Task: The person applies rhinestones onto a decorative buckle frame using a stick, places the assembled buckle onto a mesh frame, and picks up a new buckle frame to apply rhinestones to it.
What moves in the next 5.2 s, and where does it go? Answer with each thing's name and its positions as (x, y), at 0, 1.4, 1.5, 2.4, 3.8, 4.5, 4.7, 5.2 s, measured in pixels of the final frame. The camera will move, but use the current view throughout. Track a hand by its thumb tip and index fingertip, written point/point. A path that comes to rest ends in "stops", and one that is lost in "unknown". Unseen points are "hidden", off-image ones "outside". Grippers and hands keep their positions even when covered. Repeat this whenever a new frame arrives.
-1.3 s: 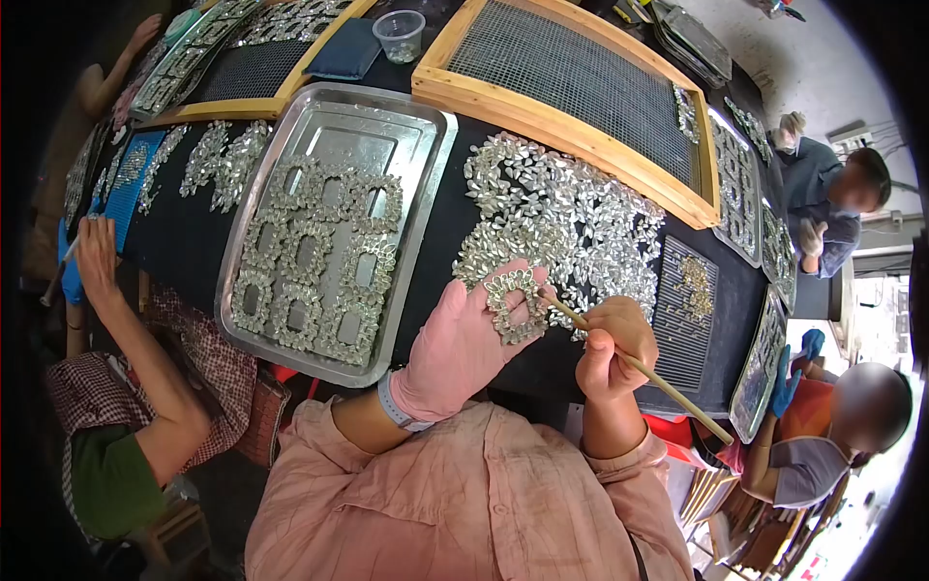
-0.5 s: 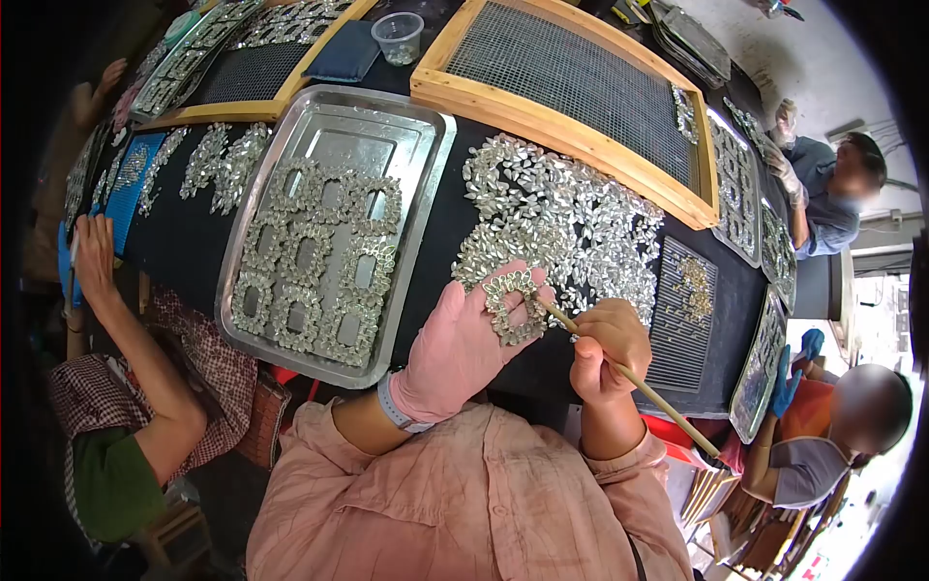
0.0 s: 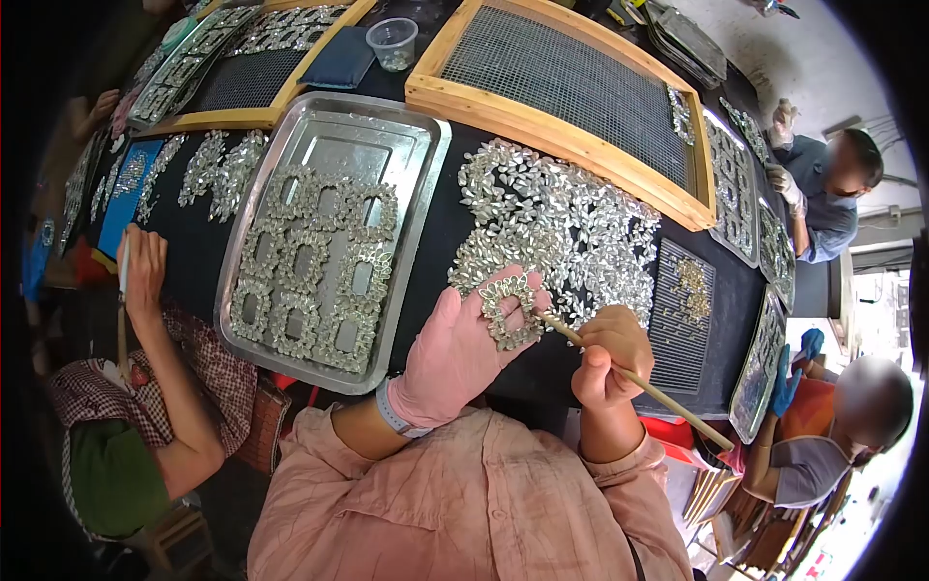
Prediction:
rhinestone buckle frame: (509, 311) (540, 329) (564, 343) (690, 328) (677, 301) stops
wooden stick: (634, 379) (699, 396) (714, 402) (765, 338) (741, 321) (736, 309) (741, 316) (740, 323)
left hand: (449, 278)/(521, 269) (485, 285)/(560, 292) (516, 296)/(584, 307) (690, 284)/(703, 316) (667, 255)/(684, 282) stops
right hand: (580, 346)/(592, 336) (685, 368)/(690, 361) (703, 370)/(707, 362) (736, 306)/(740, 304) (707, 304)/(714, 299) (706, 285)/(709, 283) (711, 296)/(716, 293) (707, 304)/(713, 300)

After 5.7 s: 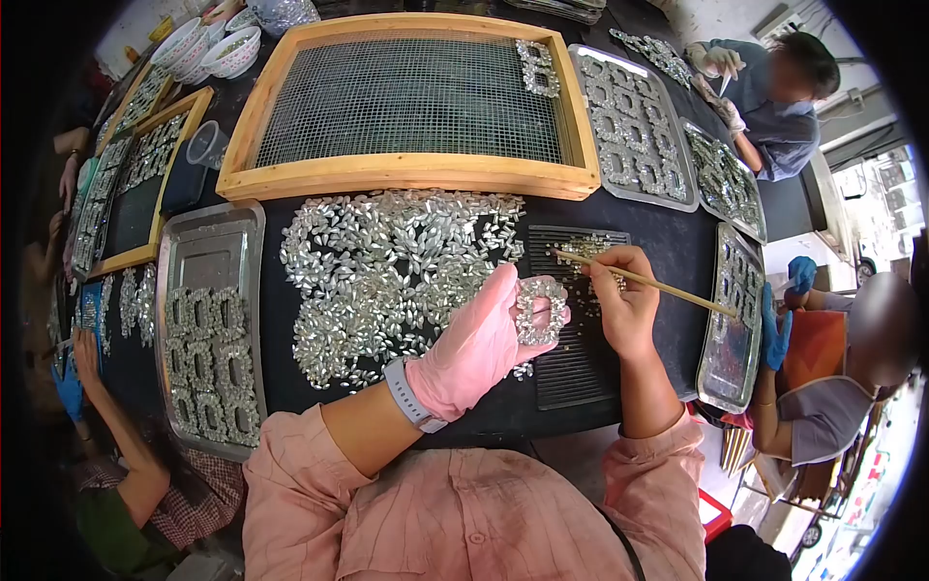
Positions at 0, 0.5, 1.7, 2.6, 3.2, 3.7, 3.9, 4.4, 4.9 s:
wooden stick: (647, 282) (655, 289) (652, 311) (652, 312) (658, 285) (655, 298) stops
right hand: (594, 265)/(596, 261) (601, 271)/(606, 267) (594, 296)/(602, 294) (597, 297)/(604, 292) (607, 267)/(610, 264) (603, 293)/(609, 288) stops

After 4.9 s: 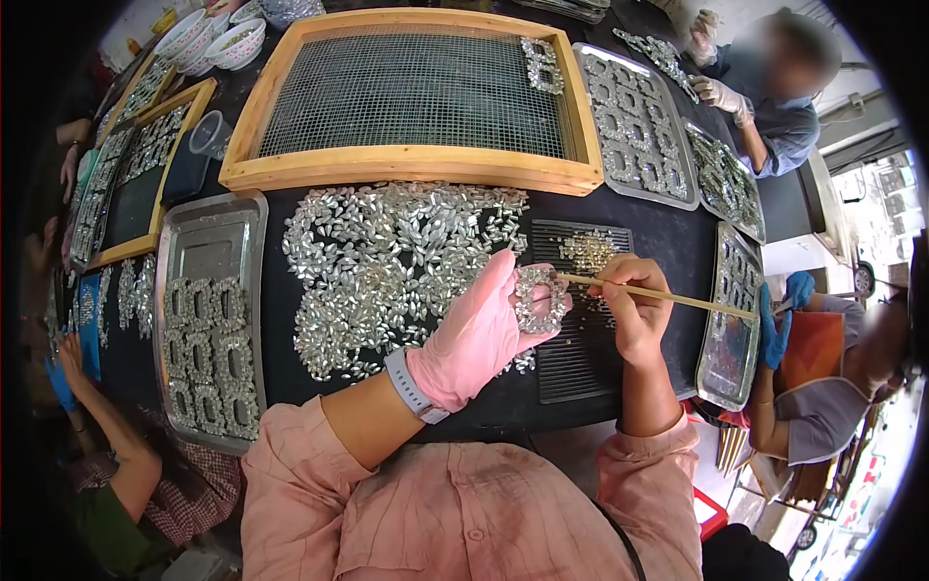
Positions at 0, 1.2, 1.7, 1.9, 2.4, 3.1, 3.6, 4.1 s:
wooden stick: (656, 295) (655, 299) (664, 294) (656, 269) (656, 292) (647, 306) (661, 274) (652, 293)
right hand: (607, 284)/(611, 280) (602, 290)/(608, 286) (618, 281)/(623, 276) (607, 251)/(609, 248) (610, 278)/(616, 274) (589, 297)/(596, 292) (607, 258)/(609, 253) (602, 284)/(607, 278)

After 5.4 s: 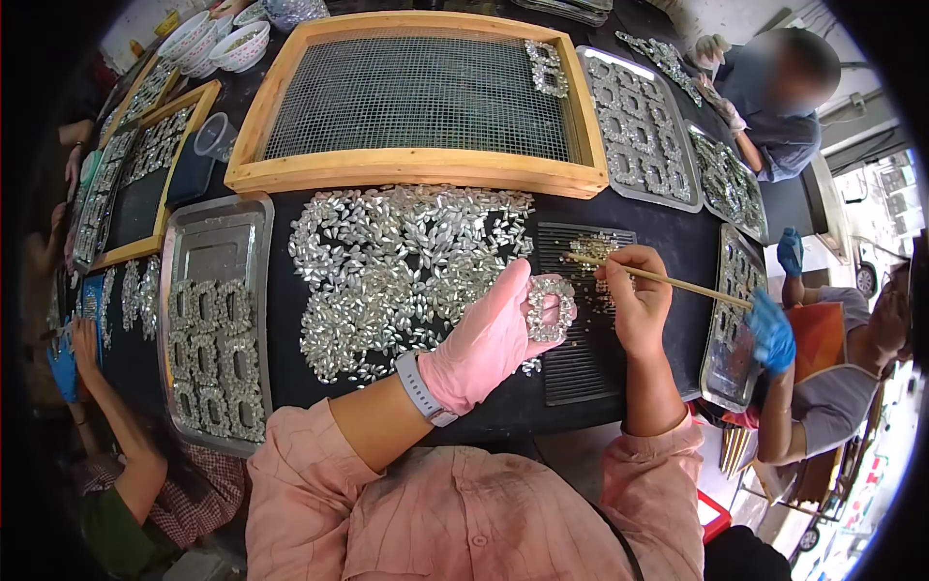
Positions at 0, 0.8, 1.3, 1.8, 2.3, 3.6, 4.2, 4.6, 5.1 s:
wooden stick: (660, 279) (650, 302) (649, 304) (665, 283) (660, 281) (662, 299) (647, 323) (664, 312) (664, 277)
right hand: (608, 264)/(610, 262) (595, 296)/(602, 289) (592, 297)/(597, 291) (611, 269)/(614, 262) (608, 267)/(610, 263) (608, 285)/(618, 274) (587, 310)/(597, 302) (613, 290)/(621, 283) (614, 261)/(619, 252)

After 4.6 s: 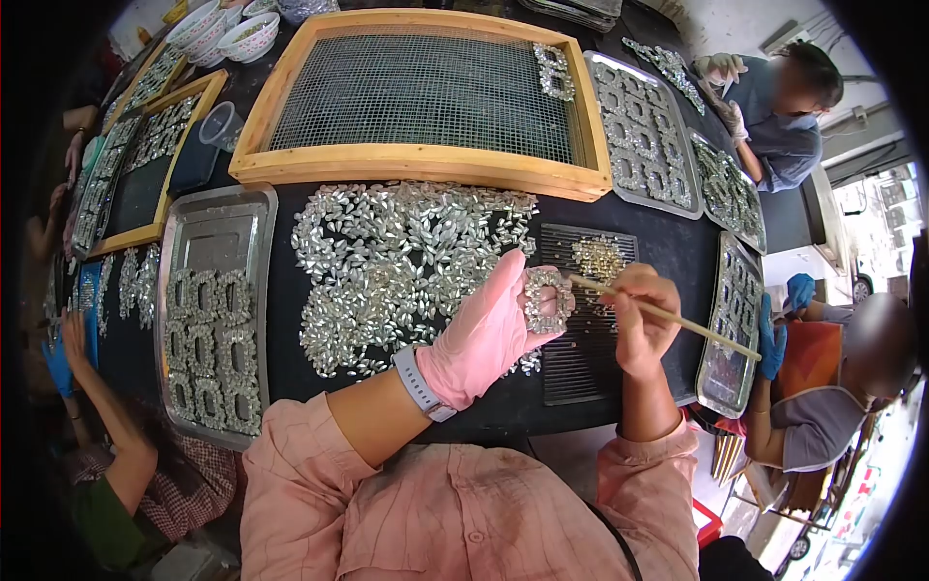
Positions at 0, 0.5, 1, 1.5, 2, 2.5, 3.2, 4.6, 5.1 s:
rhinestone buckle frame: (547, 301) (543, 297) (543, 295) (544, 295) (541, 294) (540, 290) (543, 290) (535, 284) (537, 285)
wooden stick: (665, 315) (665, 281) (650, 307) (664, 298) (670, 281) (644, 301) (648, 306) (644, 295) (671, 285)
left hand: (510, 251)/(563, 271) (508, 249)/(562, 269) (504, 246)/(558, 265) (506, 247)/(560, 267) (501, 244)/(558, 266) (496, 240)/(554, 260) stops
right hand: (615, 293)/(623, 285) (616, 264)/(621, 255) (595, 301)/(602, 292) (620, 284)/(627, 277) (622, 264)/(627, 258) (595, 301)/(601, 289) (598, 303)/(602, 295) (597, 295)/(601, 284) (628, 271)/(634, 262)

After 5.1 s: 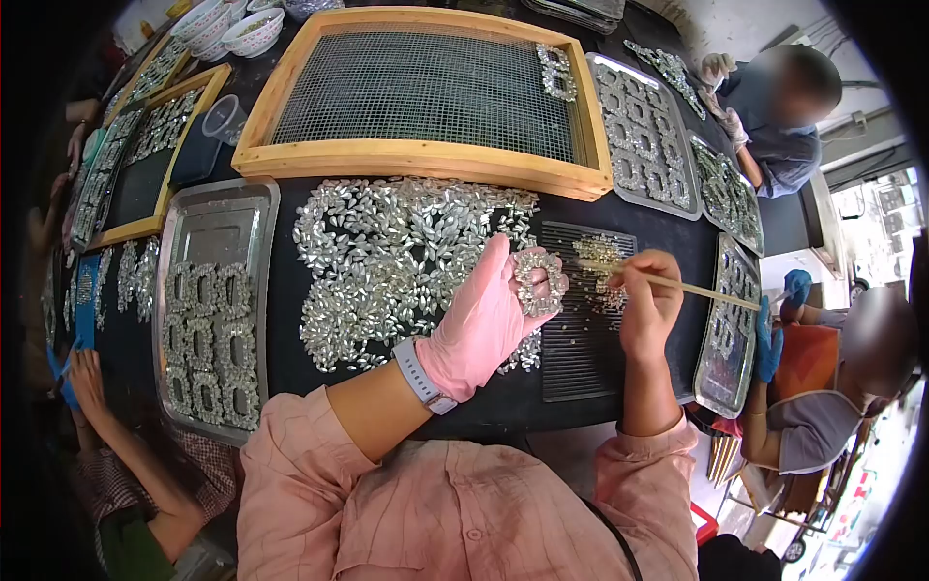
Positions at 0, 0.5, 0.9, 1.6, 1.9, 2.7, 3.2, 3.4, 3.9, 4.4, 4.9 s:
wooden stick: (671, 283) (668, 271) (669, 270) (641, 285) (642, 287) (672, 271) (671, 273) (665, 287) (655, 294) (671, 269) (665, 276)
right hand: (628, 269)/(634, 260) (622, 255)/(625, 250) (631, 258)/(635, 250) (601, 288)/(605, 277) (603, 290)/(607, 279) (627, 254)/(630, 249) (630, 256)/(634, 248) (622, 275)/(627, 266) (604, 282)/(612, 273) (624, 250)/(627, 245) (627, 262)/(631, 254)

